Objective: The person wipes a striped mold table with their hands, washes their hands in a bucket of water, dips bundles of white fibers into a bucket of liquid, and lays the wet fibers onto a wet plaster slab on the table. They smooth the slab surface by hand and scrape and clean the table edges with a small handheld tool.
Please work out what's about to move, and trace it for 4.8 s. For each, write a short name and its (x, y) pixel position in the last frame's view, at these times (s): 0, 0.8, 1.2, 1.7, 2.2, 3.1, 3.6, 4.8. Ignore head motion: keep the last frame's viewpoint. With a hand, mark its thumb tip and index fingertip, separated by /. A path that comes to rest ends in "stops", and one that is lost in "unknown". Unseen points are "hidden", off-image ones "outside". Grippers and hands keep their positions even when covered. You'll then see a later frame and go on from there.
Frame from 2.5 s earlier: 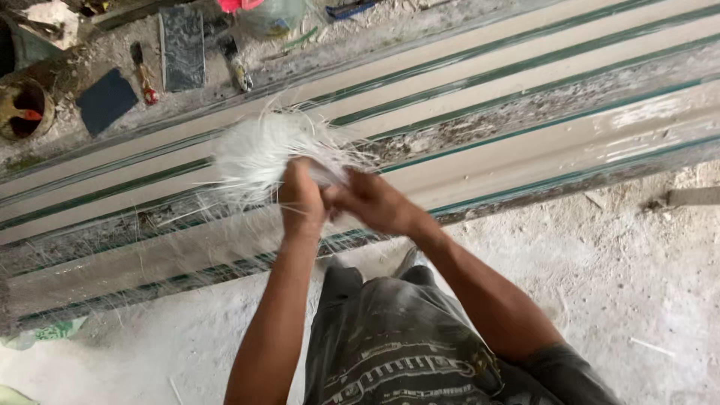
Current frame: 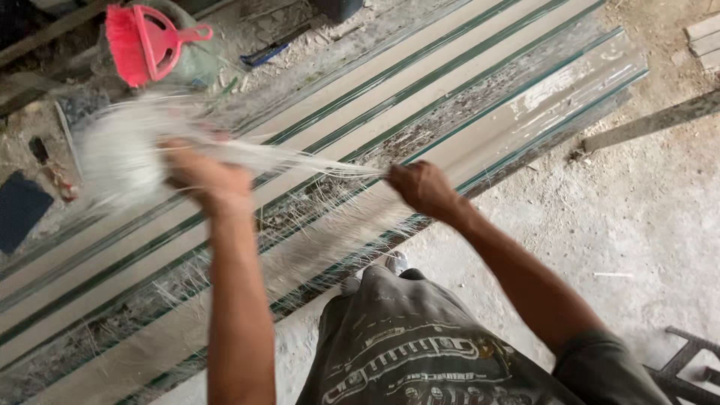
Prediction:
bundle of white fibers: (135, 152) (302, 146) (206, 115) (277, 108) (321, 94) (439, 78) (439, 66) (461, 45)
left hand: (179, 142)/(188, 130) (325, 142)/(329, 138) (256, 94)/(261, 91) (313, 95)/(313, 90) (339, 94)/(335, 87) (429, 71)/(433, 74) (451, 59)/(446, 51) (473, 29)/(472, 27)
right hand: (385, 181)/(394, 182) (420, 145)/(424, 133) (458, 156)/(454, 149) (459, 142)/(455, 145) (470, 124)/(477, 128) (508, 79)/(504, 76) (542, 69)/(543, 70) (578, 50)/(577, 41)

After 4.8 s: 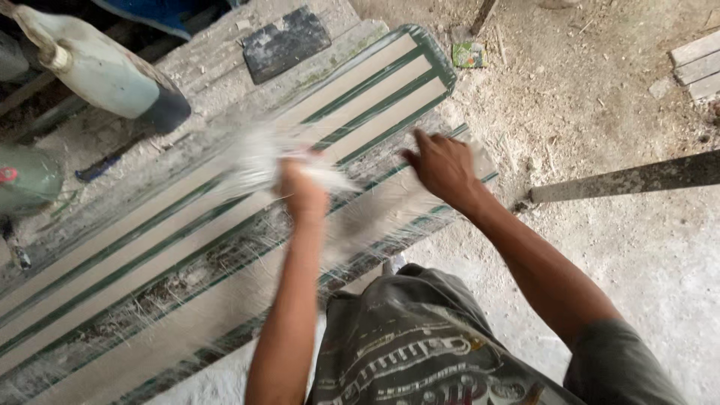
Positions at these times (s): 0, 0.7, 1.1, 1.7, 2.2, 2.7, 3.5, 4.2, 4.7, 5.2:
bundle of white fibers: (264, 163) (334, 139) (242, 95) (231, 112) (203, 111) outside outside outside outside outside
left hand: (274, 147)/(283, 140) (333, 140)/(342, 123) (271, 85)/(284, 69) (241, 88)/(253, 78) (221, 99)/(218, 63) outside outside outside outside outside
right hand: (408, 158)/(414, 143) (416, 116)/(421, 81) (467, 139)/(479, 137) (468, 150)/(471, 143) (346, 161)/(355, 176) (301, 230)/(307, 222) outside outside outside outside

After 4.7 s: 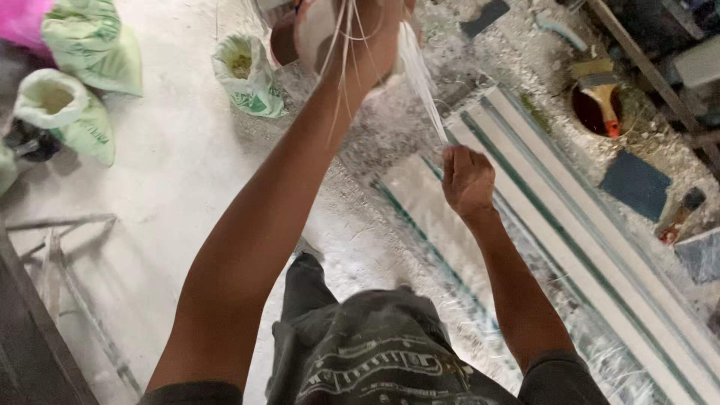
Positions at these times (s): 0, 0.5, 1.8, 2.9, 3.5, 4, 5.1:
bundle of white fibers: (377, 23) outside outside hidden hidden hidden hidden
white plastic scoop: hidden (286, 35) (286, 35) (286, 35) (286, 35) (309, 73) (355, 71)
left hand: outside outside outside outside (78, 26)/(99, 32) (208, 98)/(226, 98) (255, 162)/(258, 161)
right hand: (448, 160)/(451, 161) (332, 153)/(352, 139) (83, 13)/(101, 5) outside (105, 73)/(133, 73) (325, 120)/(351, 117) (345, 112)/(376, 83)

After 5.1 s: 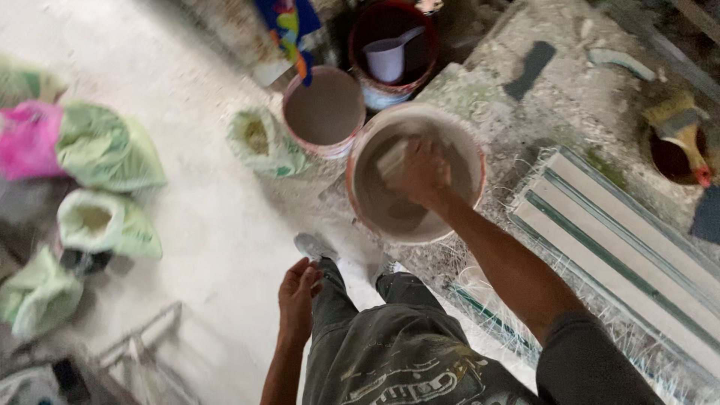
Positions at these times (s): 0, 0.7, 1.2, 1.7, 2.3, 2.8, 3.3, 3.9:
white plastic scoop: (398, 163) (420, 168) (499, 254) (509, 264) (642, 365) outside outside outside
left hand: (308, 269)/(307, 259) (332, 312)/(328, 298) (401, 351)/(398, 332) (419, 388)/(412, 368) outside outside outside outside
right hand: (386, 187)/(413, 145) (440, 157)/(423, 134) (508, 238)/(520, 225) (510, 245)/(529, 234) (620, 340)/(651, 320) outside outside outside

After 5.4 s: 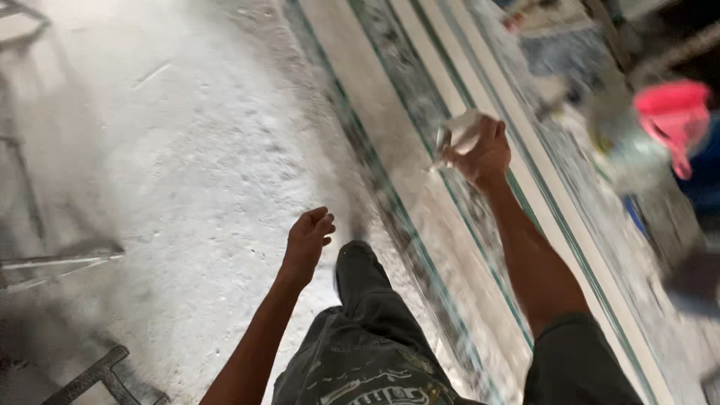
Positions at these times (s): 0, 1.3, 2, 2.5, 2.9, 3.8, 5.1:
white plastic scoop: (461, 135) outside outside outside outside outside hidden
left hand: (328, 218)/(327, 209) (194, 4)/(203, 13) outside outside outside outside (235, 92)/(240, 99)
right hand: (444, 155)/(473, 117) outside outside outside outside outside (302, 29)/outside

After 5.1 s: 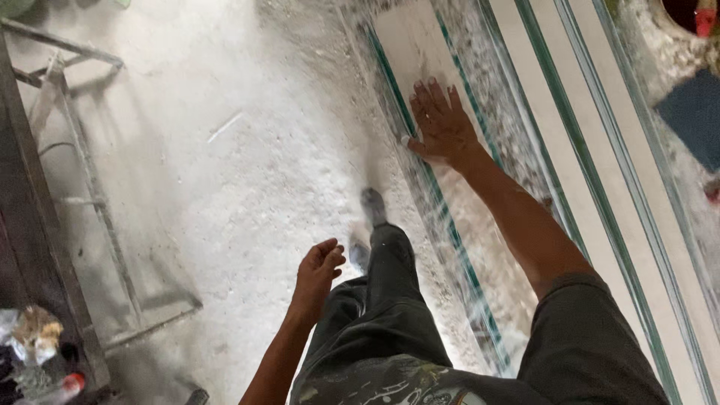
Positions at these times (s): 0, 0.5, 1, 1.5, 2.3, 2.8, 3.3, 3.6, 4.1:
left hand: (338, 249)/(338, 241) (412, 356)/(408, 339) outside outside outside outside outside outside outside
right hand: (410, 143)/(416, 96) (463, 290)/(470, 247) outside outside outside outside outside outside outside

